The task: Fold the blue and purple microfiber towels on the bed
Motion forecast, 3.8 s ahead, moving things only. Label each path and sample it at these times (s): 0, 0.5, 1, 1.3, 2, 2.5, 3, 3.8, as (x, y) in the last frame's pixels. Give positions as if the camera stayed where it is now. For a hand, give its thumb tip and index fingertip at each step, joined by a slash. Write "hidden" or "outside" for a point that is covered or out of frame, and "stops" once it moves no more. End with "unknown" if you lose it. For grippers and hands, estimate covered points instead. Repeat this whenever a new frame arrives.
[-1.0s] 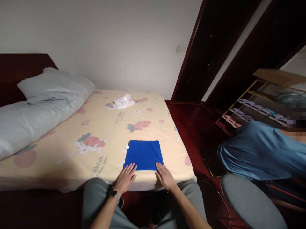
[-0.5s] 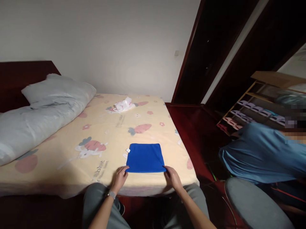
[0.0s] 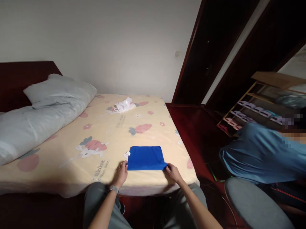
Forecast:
left hand: (127, 164)/(128, 161) (129, 166)/(128, 160) (144, 173)/(146, 164) (133, 172)/(134, 162) (128, 165)/(129, 161) (129, 166)/(129, 162) (128, 170)/(130, 165) (132, 161)/(132, 157)
right hand: (166, 166)/(164, 166) (165, 163)/(165, 164) (153, 172)/(150, 163) (163, 170)/(159, 162) (167, 164)/(164, 161) (167, 166)/(165, 164) (167, 168)/(165, 164) (164, 162)/(164, 159)

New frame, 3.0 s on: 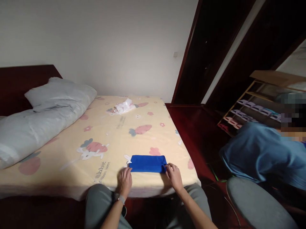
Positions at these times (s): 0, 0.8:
left hand: (129, 171)/(131, 166) (133, 162)/(133, 158)
right hand: (168, 169)/(166, 165) (165, 163)/(164, 160)

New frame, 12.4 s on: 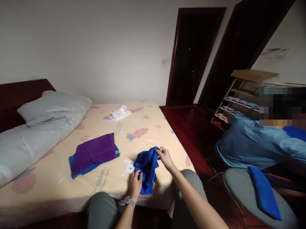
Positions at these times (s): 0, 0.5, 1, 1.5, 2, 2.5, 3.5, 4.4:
blue microfiber towel: (150, 164) (175, 157) (153, 166) (155, 190) (148, 183) (150, 159) (150, 164) (151, 160)
crumpled blue microfiber towel: (142, 177) (118, 163) (94, 149) stops
right hand: (156, 147)/(161, 152) (184, 141)/(183, 146) (151, 165)/(156, 166) (154, 179)/(161, 180) (172, 165)/(179, 166) (181, 145)/(177, 140) (178, 140)/(177, 141) (185, 167)/(190, 167)

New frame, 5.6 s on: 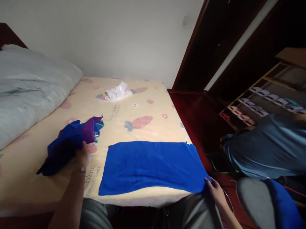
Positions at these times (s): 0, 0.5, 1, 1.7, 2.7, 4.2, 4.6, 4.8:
blue microfiber towel: (153, 166) (154, 166) (158, 166) (160, 167) (150, 167) (131, 173) stops
right hand: (206, 177)/(207, 177) (210, 179)/(210, 179) (194, 141)/(194, 143) (212, 184)/(211, 185) (195, 143)/(194, 142) (116, 142)/(115, 142) (113, 147)/(111, 146) (114, 145)/(114, 144)

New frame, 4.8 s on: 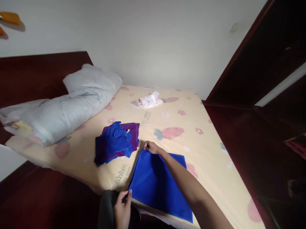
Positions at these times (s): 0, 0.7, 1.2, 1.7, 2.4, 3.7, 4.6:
blue microfiber towel: (158, 182) outside (197, 195) (183, 177) (185, 178) (187, 189) (186, 185)
left hand: (131, 191)/(129, 192) outside/(149, 226) (174, 148)/(171, 144) (167, 140)/(167, 139) (159, 192)/(157, 194) (156, 215)/(163, 205) (160, 200)/(159, 195)
right hand: (145, 148)/(145, 147) outside (231, 165)/(228, 164) (203, 151)/(205, 151) (220, 213)/(221, 223) outside/(220, 226) (222, 217)/(214, 208)

